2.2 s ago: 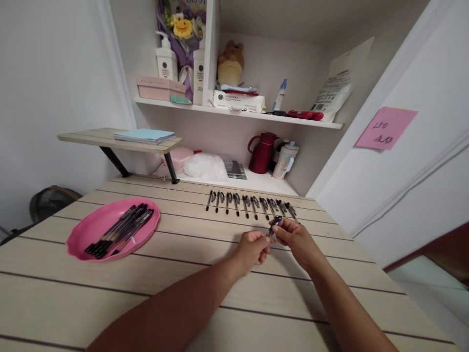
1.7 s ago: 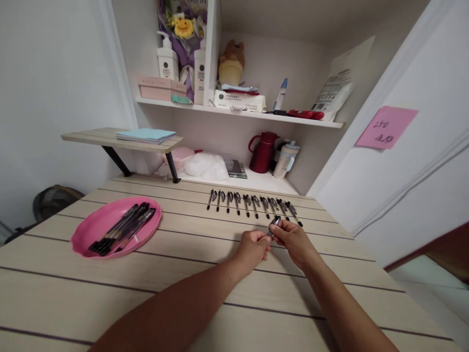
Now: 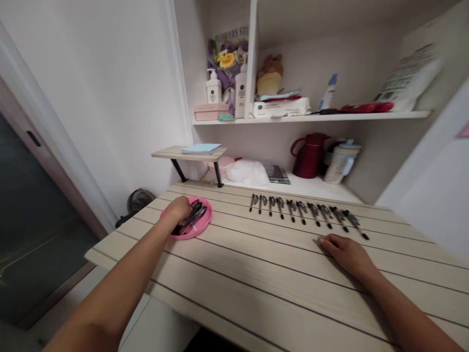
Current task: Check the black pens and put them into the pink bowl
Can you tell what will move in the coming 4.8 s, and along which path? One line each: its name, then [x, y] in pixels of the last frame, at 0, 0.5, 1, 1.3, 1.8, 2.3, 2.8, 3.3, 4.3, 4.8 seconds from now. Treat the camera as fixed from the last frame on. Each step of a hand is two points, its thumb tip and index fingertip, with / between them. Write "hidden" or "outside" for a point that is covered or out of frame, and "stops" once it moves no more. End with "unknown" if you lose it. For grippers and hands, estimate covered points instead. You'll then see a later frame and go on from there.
black pen: [358, 228] [351, 217] [325, 213] [308, 236] [309, 239] [308, 237] [321, 234] stops
left hand: [191, 210]/[189, 213] [295, 241]/[296, 239] [315, 227]/[312, 227] [306, 223]/[309, 230] [311, 226]/[312, 234] [314, 229]/[318, 237] [321, 236]/[327, 245] [321, 239]/[328, 245] stops
right hand: [318, 241]/[324, 251] [360, 229]/[367, 232] [335, 227]/[334, 234] [337, 230]/[338, 239] [352, 220]/[358, 225] [356, 233]/[356, 236] [340, 217]/[335, 218] [333, 223]/[330, 225] [332, 227]/[332, 230] [331, 227]/[328, 227]

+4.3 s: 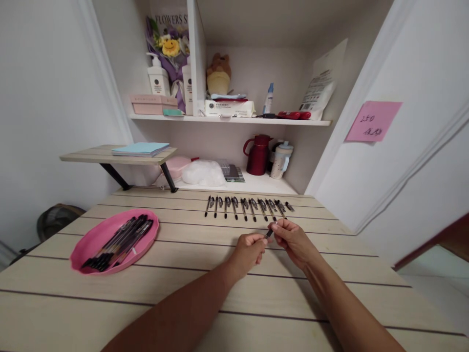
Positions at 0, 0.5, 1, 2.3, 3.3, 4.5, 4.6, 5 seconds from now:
black pen: [267, 236] [268, 235] [269, 234] [270, 234] [268, 235] [259, 228] [246, 221] [124, 221]
black pen cap: [289, 206] [289, 206] [289, 206] [291, 201] [273, 223] [265, 222] [253, 214] [129, 214]
left hand: [269, 240]/[273, 244] [268, 241]/[273, 245] [268, 242]/[273, 246] [269, 241]/[274, 245] [267, 241]/[269, 250] [255, 240]/[255, 239] [241, 234]/[240, 231] [122, 235]/[121, 237]
right hand: [274, 227]/[274, 228] [273, 227]/[271, 226] [275, 227]/[272, 226] [287, 204]/[288, 207] [272, 227]/[269, 226] [276, 227]/[272, 233] [276, 228]/[272, 234] [272, 232]/[271, 237]

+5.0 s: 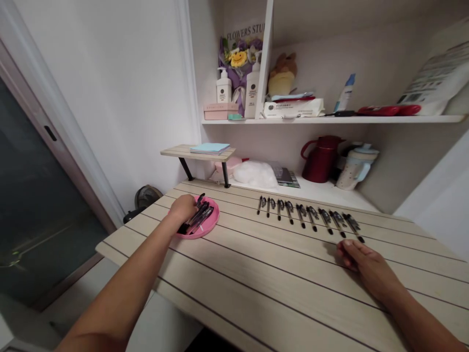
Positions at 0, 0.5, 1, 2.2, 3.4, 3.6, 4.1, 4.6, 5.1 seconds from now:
black pen: [355, 229] [355, 229] [354, 216] [314, 240] [332, 243] stops
left hand: [197, 210]/[196, 212] [266, 225]/[266, 225] [334, 251]/[332, 256] [315, 229]/[314, 237] [334, 251]/[333, 258] [330, 251]/[330, 257] [325, 247]/[326, 254] stops
right hand: [343, 244]/[339, 250] [353, 236]/[356, 243] [355, 225]/[355, 230] [362, 229]/[363, 230] [343, 227]/[340, 228] [344, 229]/[342, 230] [342, 229]/[341, 233] [340, 231]/[343, 240] [346, 231]/[336, 230]

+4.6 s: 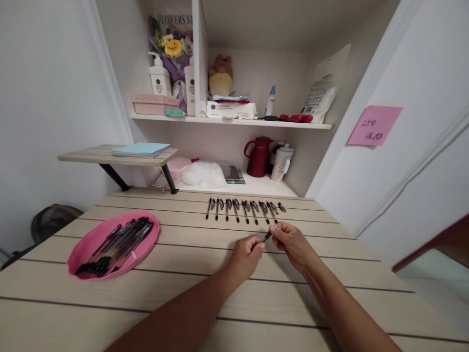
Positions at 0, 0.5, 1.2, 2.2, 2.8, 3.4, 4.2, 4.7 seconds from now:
black pen cap: [281, 206] [281, 206] [281, 206] [281, 206] [281, 206] [286, 202] [271, 220] [265, 224]
right hand: [271, 227]/[274, 234] [274, 227]/[269, 226] [275, 228]/[271, 227] [274, 231]/[274, 231] [285, 205]/[287, 207] [283, 206]/[285, 210] [269, 224]/[269, 221] [263, 230]/[262, 228]

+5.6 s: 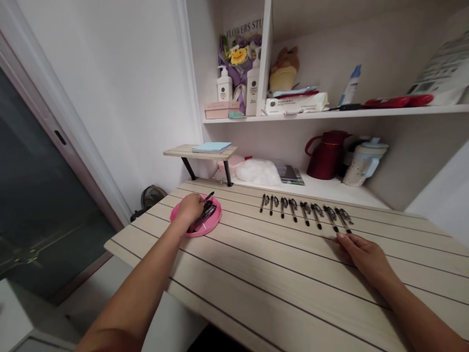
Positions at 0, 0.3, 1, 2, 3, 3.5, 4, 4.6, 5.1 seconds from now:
black pen: [344, 221] [344, 221] [344, 215] [303, 228] [325, 232] [323, 234] [325, 235] stops
left hand: [203, 206]/[205, 209] [213, 205]/[213, 206] [319, 252]/[324, 250] [307, 224]/[309, 231] [324, 238]/[327, 246] [321, 239]/[326, 247] [324, 240]/[329, 248] stops

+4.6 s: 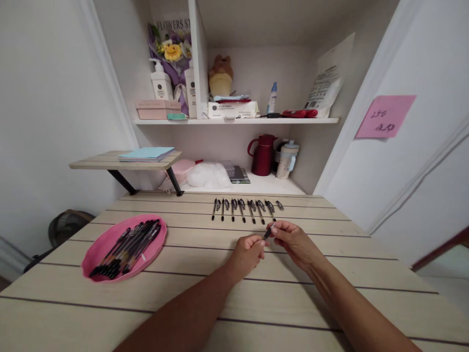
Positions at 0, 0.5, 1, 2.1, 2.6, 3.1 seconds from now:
black pen: [265, 238] [267, 238] [267, 237] [255, 239] [256, 238] [260, 232]
black pen cap: [279, 205] [279, 205] [279, 205] [279, 203] [275, 203] [263, 220]
left hand: [266, 241]/[270, 248] [265, 242]/[271, 248] [266, 243]/[271, 249] [257, 233]/[262, 238] [258, 234]/[263, 240] [259, 238]/[264, 242]
right hand: [271, 230]/[271, 230] [273, 229]/[274, 231] [273, 230]/[270, 227] [277, 205]/[279, 205] [273, 204]/[275, 207] [262, 220]/[266, 221]

